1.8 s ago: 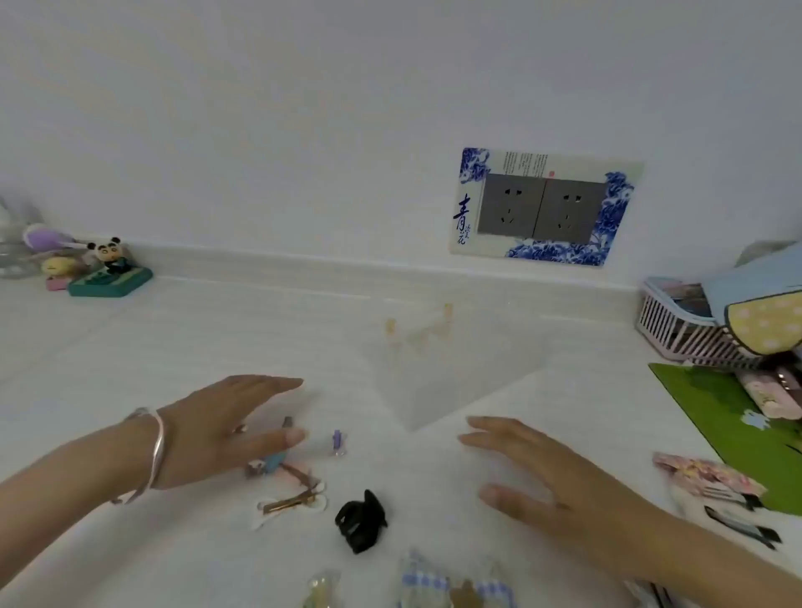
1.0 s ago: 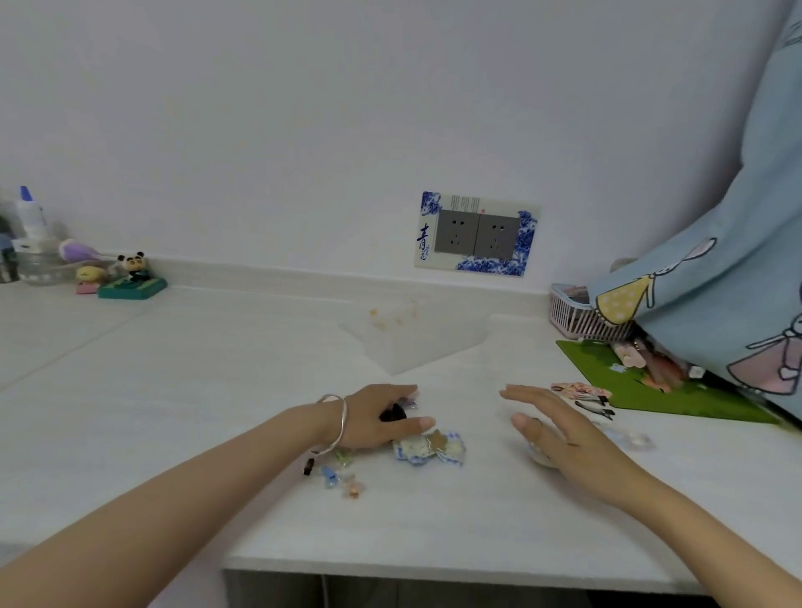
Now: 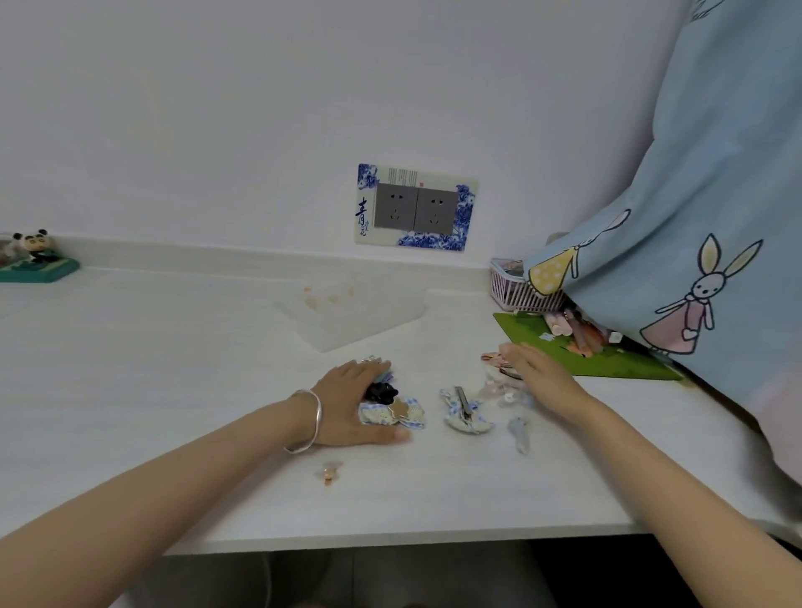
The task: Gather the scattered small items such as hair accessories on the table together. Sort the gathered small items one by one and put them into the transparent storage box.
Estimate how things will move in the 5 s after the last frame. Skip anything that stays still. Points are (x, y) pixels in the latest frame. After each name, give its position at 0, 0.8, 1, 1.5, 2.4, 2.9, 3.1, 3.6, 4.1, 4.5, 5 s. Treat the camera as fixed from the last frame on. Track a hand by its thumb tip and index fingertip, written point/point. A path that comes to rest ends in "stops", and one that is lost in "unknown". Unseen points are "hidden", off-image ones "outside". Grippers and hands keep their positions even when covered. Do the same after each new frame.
transparent storage box: (353, 311) (353, 311) (353, 311) (353, 311) (376, 325) (372, 347) stops
blue gingham star bow clip: (393, 412) (381, 416) (381, 416) (370, 420) (369, 430) stops
blue gingham star bow clip: (465, 410) (465, 410) (465, 410) (411, 429) (417, 444) stops
pink floral bow clip: (499, 361) (413, 373) (413, 373) (405, 372) (411, 380) stops
white fluffy hair clip: (514, 376) (514, 376) (514, 376) (415, 391) (416, 400) stops
pale blue translucent hair clip: hidden hidden hidden hidden (450, 413) (450, 413) (450, 413) (453, 425) (459, 348) (443, 336) (440, 360)
pale blue translucent hair clip: (519, 434) (489, 452) (472, 444) stops
sky blue hair clip: (378, 375) (378, 375) (378, 375) (377, 373) (381, 394) stops
small orange hair clip: (328, 473) (328, 473) (341, 460) (368, 450) stops
left hand: (405, 434)/(390, 360) (344, 496)/(360, 370) (360, 489)/(361, 367) (382, 417)/(374, 339) (359, 311)/(360, 319) (342, 332)/(355, 337) (342, 351)/(352, 335) (396, 371)/(404, 347) (407, 336)/(406, 324) (404, 339)/(403, 327) (404, 343)/(401, 331)
right hand: (499, 345)/(493, 346) (464, 431)/(464, 362) (440, 476)/(444, 371) (417, 437)/(422, 357) (417, 314)/(418, 289) (439, 342)/(416, 332) (435, 373)/(422, 337) (448, 434)/(442, 420) (462, 336)/(459, 318) (438, 326)/(442, 321) (451, 325)/(453, 327)

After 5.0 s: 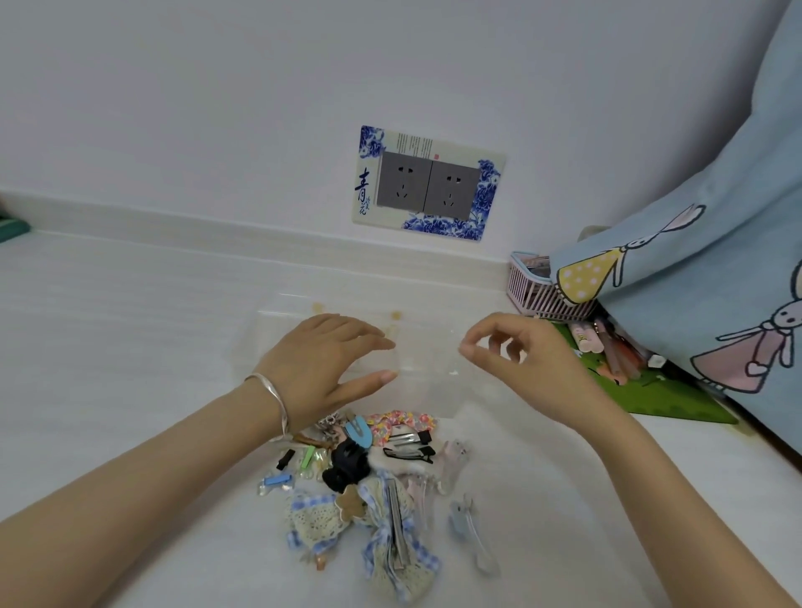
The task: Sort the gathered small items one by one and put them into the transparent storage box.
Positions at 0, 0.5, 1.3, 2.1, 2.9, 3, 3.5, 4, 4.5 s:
pale blue translucent hair clip: (471, 532) (457, 537) (456, 348) hidden hidden hidden hidden hidden hidden
pale pink translucent hair clip: (451, 464) (451, 464) (451, 464) (451, 464) (495, 367) (491, 342) (449, 338) (442, 367) hidden
right hand: (459, 350)/(462, 352) (460, 553)/(463, 517) (458, 341)/(451, 337) (465, 440)/(465, 426) (502, 366)/(513, 346) (498, 333)/(505, 317) (451, 337)/(455, 328) (457, 399)/(451, 397) (413, 528)/(402, 486)

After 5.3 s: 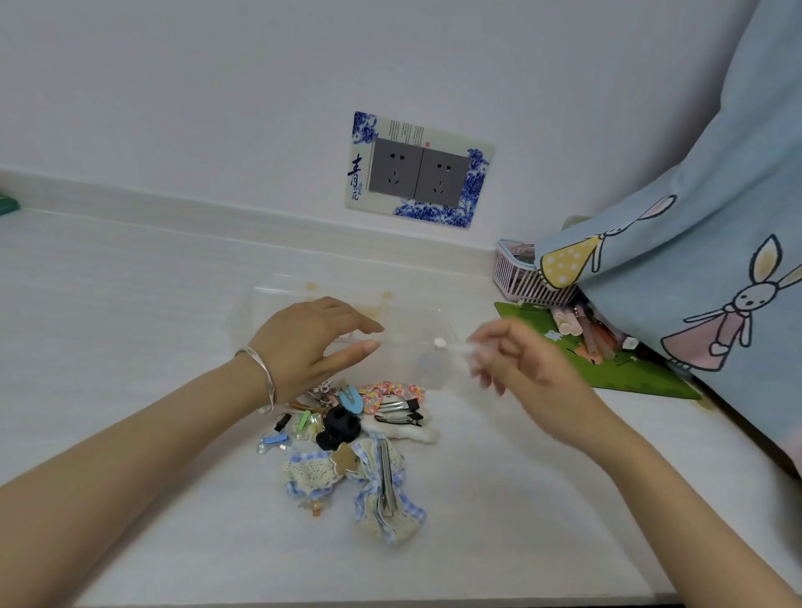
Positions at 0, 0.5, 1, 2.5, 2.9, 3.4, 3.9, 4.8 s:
white fluffy hair clip: (399, 427) (399, 427) (399, 427) (408, 436) (425, 367) (399, 324) (391, 330) hidden
white fluffy hair clip: (399, 407) (399, 407) (399, 407) (399, 407) (399, 407) (399, 407) (396, 413) (416, 312)
pale pink translucent hair clip: (454, 347) (448, 327) (432, 333) (425, 331) stops
left hand: (379, 336)/(386, 328) (378, 335)/(388, 328) (377, 334)/(387, 328) (372, 329)/(385, 327) (370, 328)/(383, 324) (359, 316)/(373, 314) (361, 321)/(375, 325) (361, 317)/(377, 316)
right hand: (474, 355)/(468, 350) (436, 310)/(429, 314) (440, 310)/(427, 326) (423, 438)/(417, 414) (426, 387)/(435, 368) (397, 302)/(411, 311) (408, 420)/(397, 397) (429, 299)/(438, 303)

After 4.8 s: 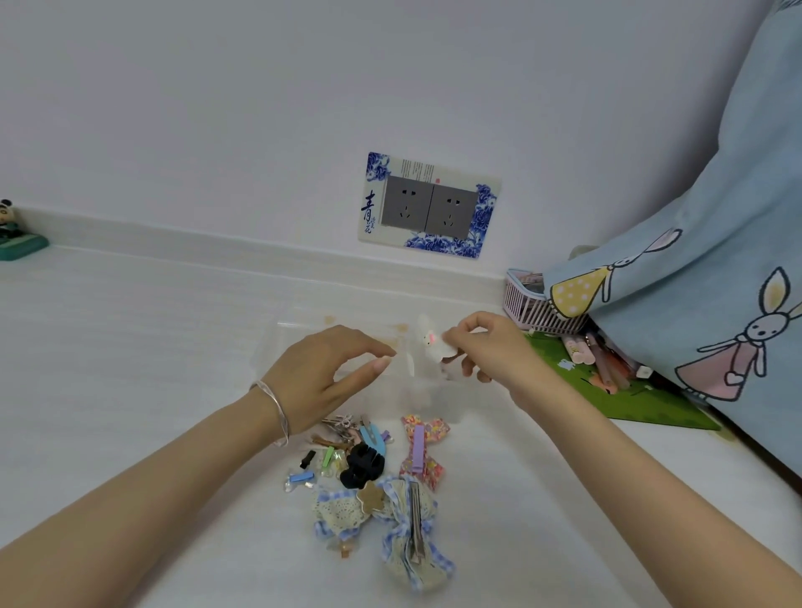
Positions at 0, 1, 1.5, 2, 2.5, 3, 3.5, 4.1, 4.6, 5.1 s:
black claw clip: (362, 465) (362, 465) (362, 465) (362, 465) (362, 465) (361, 465) (354, 472) (390, 344) stops
pink floral bow clip: (422, 451) (422, 451) (431, 452) (403, 336) (368, 375) stops
white fluffy hair clip: (435, 346) (415, 366) stops
left hand: (386, 355)/(398, 352) (389, 361)/(398, 360) (388, 361)/(398, 360) (351, 333)/(365, 338) (355, 334)/(367, 339) (358, 361)/(368, 359) (338, 354)/(351, 355) stops
right hand: (447, 333)/(456, 338) (434, 375)/(426, 380) (421, 460)/(414, 444) (396, 316)/(406, 313) (395, 338)/(394, 333) (358, 467)/(361, 443) (351, 479)/(347, 458) (386, 355)/(387, 327) (387, 357)/(383, 333) (386, 352)/(377, 329)

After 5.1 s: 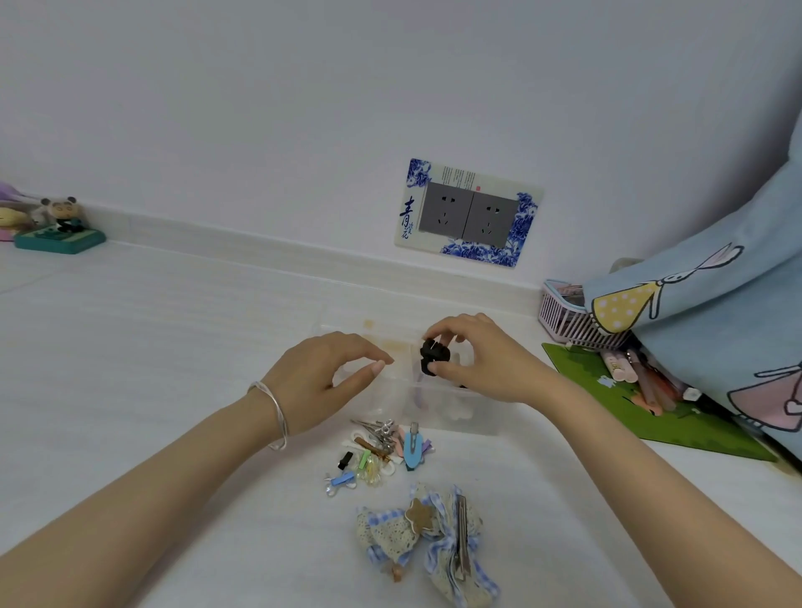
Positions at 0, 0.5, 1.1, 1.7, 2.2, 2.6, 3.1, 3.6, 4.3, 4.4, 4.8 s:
black claw clip: (434, 357) (434, 343) (426, 383) stops
sky blue hair clip: (412, 448) (412, 448) (412, 448) (408, 452) (405, 458) (444, 326) (428, 372) (428, 372) (428, 372) (428, 372) hidden
peach pink hair clip: (399, 445) (399, 445) (399, 445) (399, 445) (399, 445) (399, 445) (399, 445) (401, 451) (435, 342) (428, 359) (422, 373)
left hand: (380, 359)/(395, 360) (382, 359)/(395, 357) (381, 360)/(394, 358) (381, 362)/(392, 364) (364, 351)/(383, 353) stops
right hand: (428, 360)/(420, 336) (434, 349)/(428, 327) (438, 349)/(423, 370) (406, 465)/(400, 431) (402, 462)/(393, 451) (441, 332)/(430, 299) (445, 348)/(430, 343) (392, 472)/(381, 427) (439, 335)/(431, 337) (425, 351)/(425, 355) (420, 372)/(416, 367)

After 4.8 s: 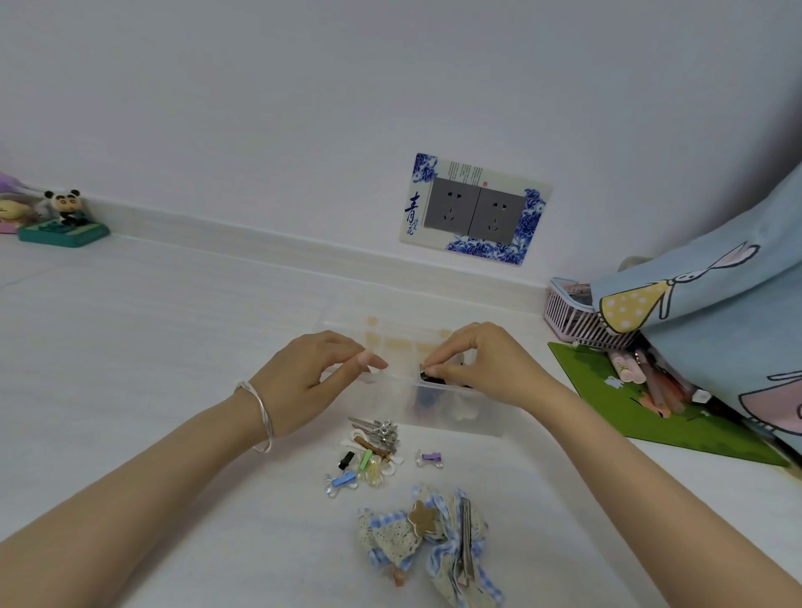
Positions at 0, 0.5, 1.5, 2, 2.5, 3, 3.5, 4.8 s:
blue gingham star bow clip: (402, 530) (402, 530) (402, 530) (402, 530) (402, 530) (402, 530) (402, 530) (418, 319)
blue gingham star bow clip: (464, 550) (464, 550) (420, 339) (408, 340) (399, 359) (400, 369) (398, 377) (398, 377)
left hand: (368, 349)/(390, 362) (377, 359)/(395, 372) (388, 302)/(400, 339) (394, 310)/(400, 302) (354, 297)/(364, 296) (361, 313)/(376, 323) (376, 338)/(390, 342) (373, 306)/(376, 309)
right hand: (424, 371)/(420, 366) (443, 377)/(428, 384) (427, 352)/(435, 340) (412, 328)/(413, 293) (391, 346)/(394, 340) (405, 326)/(392, 349) (420, 400)/(405, 395) (412, 307)/(422, 282)

